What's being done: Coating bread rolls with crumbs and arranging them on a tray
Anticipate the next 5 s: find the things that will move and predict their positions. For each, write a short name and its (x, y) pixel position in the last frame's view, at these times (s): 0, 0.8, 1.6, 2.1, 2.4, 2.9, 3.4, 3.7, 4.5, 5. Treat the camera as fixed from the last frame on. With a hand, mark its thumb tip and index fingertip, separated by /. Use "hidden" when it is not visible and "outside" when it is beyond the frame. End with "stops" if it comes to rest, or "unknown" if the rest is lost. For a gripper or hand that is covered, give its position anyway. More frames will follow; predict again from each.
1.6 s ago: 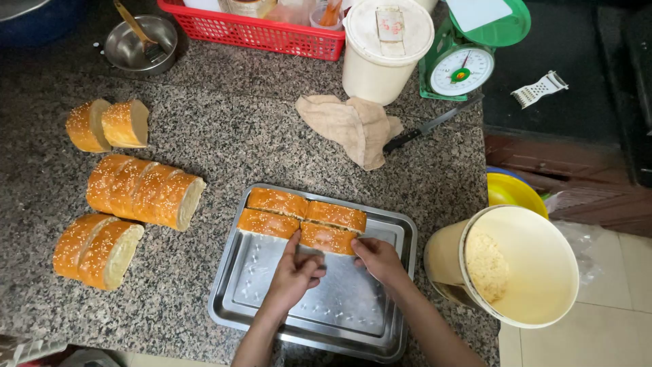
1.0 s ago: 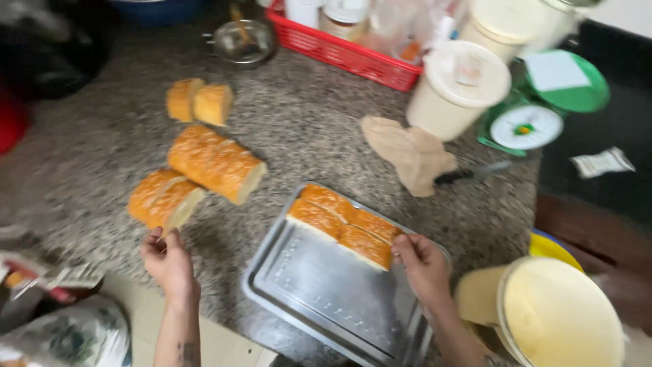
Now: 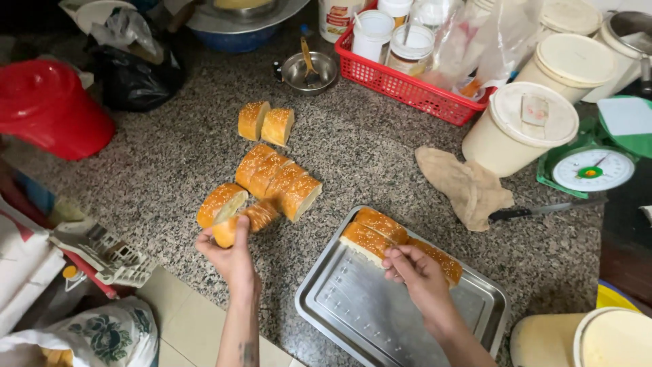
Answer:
sesame bread slice: (246, 222) outside outside outside outside outside (647, 352) (638, 347) outside outside
left hand: (243, 219)/(213, 229) outside outside/(633, 363) outside outside outside outside (631, 365)/outside outside outside
right hand: (393, 256)/(385, 253) (649, 362)/outside outside outside outside outside outside outside outside outside

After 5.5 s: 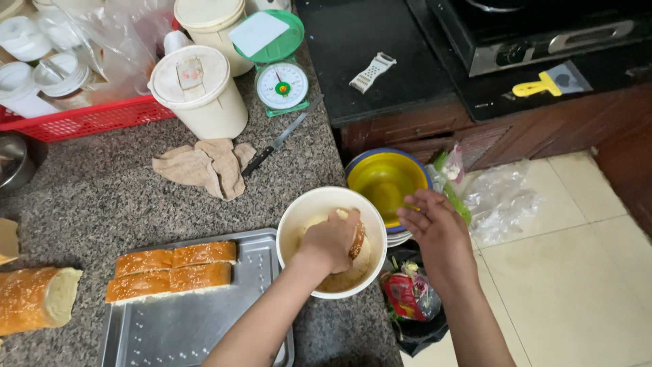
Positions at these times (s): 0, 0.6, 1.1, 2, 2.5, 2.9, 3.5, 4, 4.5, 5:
sesame bread slice: (352, 236) (353, 233) (306, 225) (285, 222) (277, 226) (258, 246) (105, 316) (144, 316) (147, 308) (140, 309)
left hand: (348, 269)/(352, 228) (354, 266)/(354, 213) (286, 250)/(287, 188) (264, 249)/(263, 187) (254, 253)/(249, 190) (238, 276)/(230, 211) (91, 340)/(57, 319) (110, 357)/(106, 326) (111, 347)/(116, 314) (97, 343)/(107, 318)
right hand: (434, 202)/(420, 193) (427, 203)/(415, 198) (341, 236)/(335, 226) (337, 267)/(336, 229) (345, 257)/(340, 252) (292, 285)/(275, 260) (169, 322)/(174, 307) (175, 313)/(182, 312) (171, 305)/(180, 307) (162, 308)/(177, 305)

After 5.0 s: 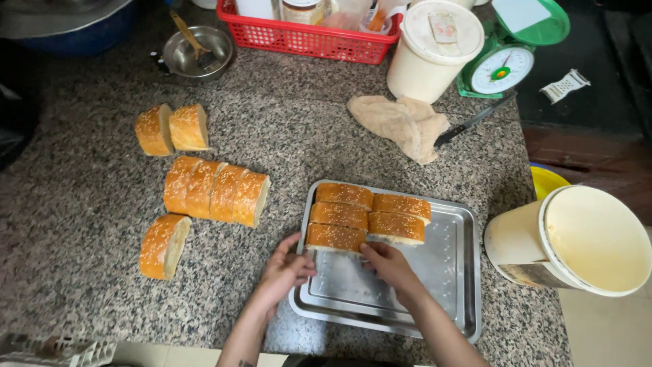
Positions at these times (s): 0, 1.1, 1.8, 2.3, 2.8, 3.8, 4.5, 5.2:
sesame bread slice: (252, 199) (258, 191) (466, 220) (541, 217) (534, 198) (575, 242) (558, 241) (596, 227)
open cream bucket of crumbs: (573, 242) (573, 242) (573, 242) (560, 239) (571, 248) (613, 252) stops
left hand: (308, 257)/(302, 236) (263, 193)/(246, 213) (468, 219)/(446, 182) (575, 236)/(519, 184) (571, 212)/(518, 163) (578, 270)/(595, 232) (556, 265)/(572, 231) (608, 246)/(600, 187)
right hand: (364, 246)/(360, 247) (374, 224)/(365, 233) (490, 256)/(501, 201) outside/(647, 239) (624, 252)/(622, 234) (651, 239)/(619, 250) outside/(645, 255) outside

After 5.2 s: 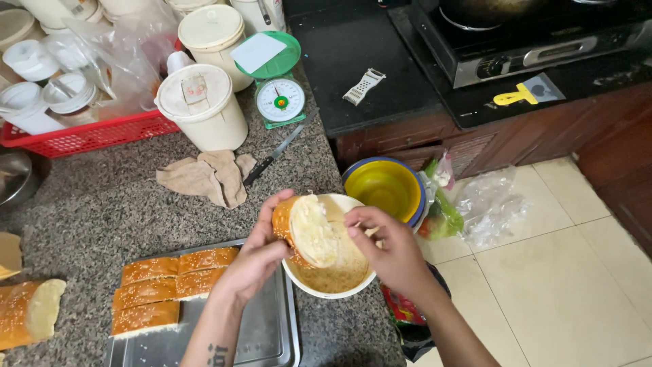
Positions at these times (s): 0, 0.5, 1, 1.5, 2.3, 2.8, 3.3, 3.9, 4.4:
sesame bread slice: (307, 231) (303, 233) (308, 248) (298, 242) (284, 239) (284, 228) (276, 222) (300, 218) (346, 238)
left hand: (290, 253)/(291, 196) (283, 255)/(287, 197) (285, 266)/(296, 209) (278, 262)/(290, 203) (265, 260)/(273, 201) (269, 252)/(263, 188) (263, 251)/(248, 186) (291, 243)/(271, 192) (352, 285)/(343, 188)
right hand: (349, 230)/(346, 216) (346, 237)/(343, 229) (332, 232)/(330, 223) (323, 258)/(323, 257) (346, 241)/(346, 243) (329, 255)/(331, 252) (321, 265)/(328, 244) (313, 252)/(328, 215) (365, 232)/(357, 206)

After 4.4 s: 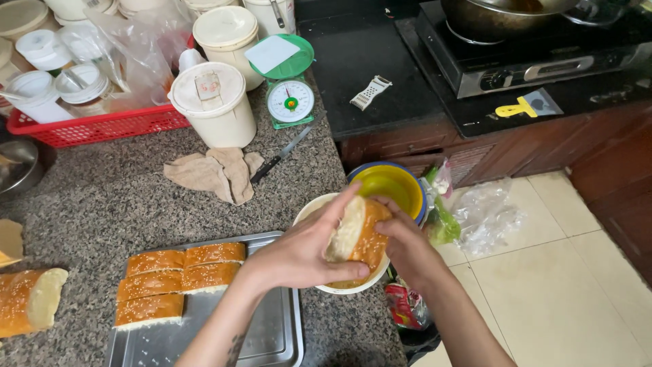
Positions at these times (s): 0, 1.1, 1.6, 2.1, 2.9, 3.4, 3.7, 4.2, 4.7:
sesame bread slice: (359, 233) (358, 239) (333, 227) (318, 230) (323, 242) (319, 249) (314, 250) (311, 253) (308, 253)
left hand: (367, 276)/(359, 184) (352, 269)/(362, 229) (337, 258)/(341, 203) (303, 254)/(309, 195) (307, 267)/(313, 207) (301, 276)/(308, 212) (295, 277)/(300, 214) (293, 280)/(297, 217) (291, 278)/(293, 216)
right hand: (376, 228)/(368, 204) (422, 201)/(414, 198) (411, 204)/(408, 197) (337, 242)/(338, 242) (330, 244)/(347, 209) (346, 234)/(341, 233) (352, 230)/(346, 241) (338, 236)/(335, 244) (343, 240)/(351, 229)

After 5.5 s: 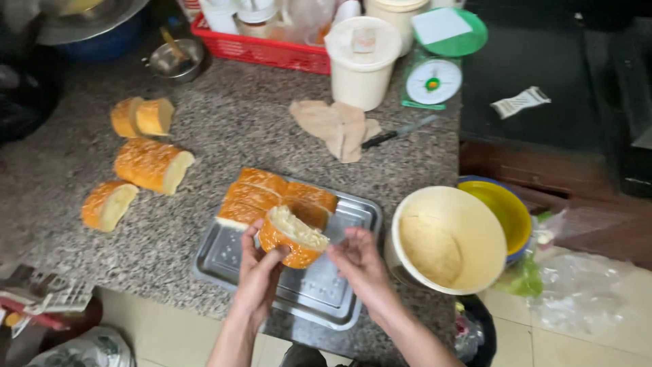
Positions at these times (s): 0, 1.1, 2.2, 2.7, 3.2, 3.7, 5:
left hand: (286, 250)/(264, 222) (269, 257)/(272, 248) (402, 234)/(405, 237) (435, 217)/(440, 220) (432, 220)/(434, 221) (448, 238)/(449, 239) (441, 232)/(435, 237)
right hand: (331, 251)/(344, 234) (316, 231)/(322, 242) (415, 236)/(414, 238) (459, 243)/(464, 238) (470, 234)/(461, 232) (450, 232)/(449, 230) (466, 233)/(463, 238)

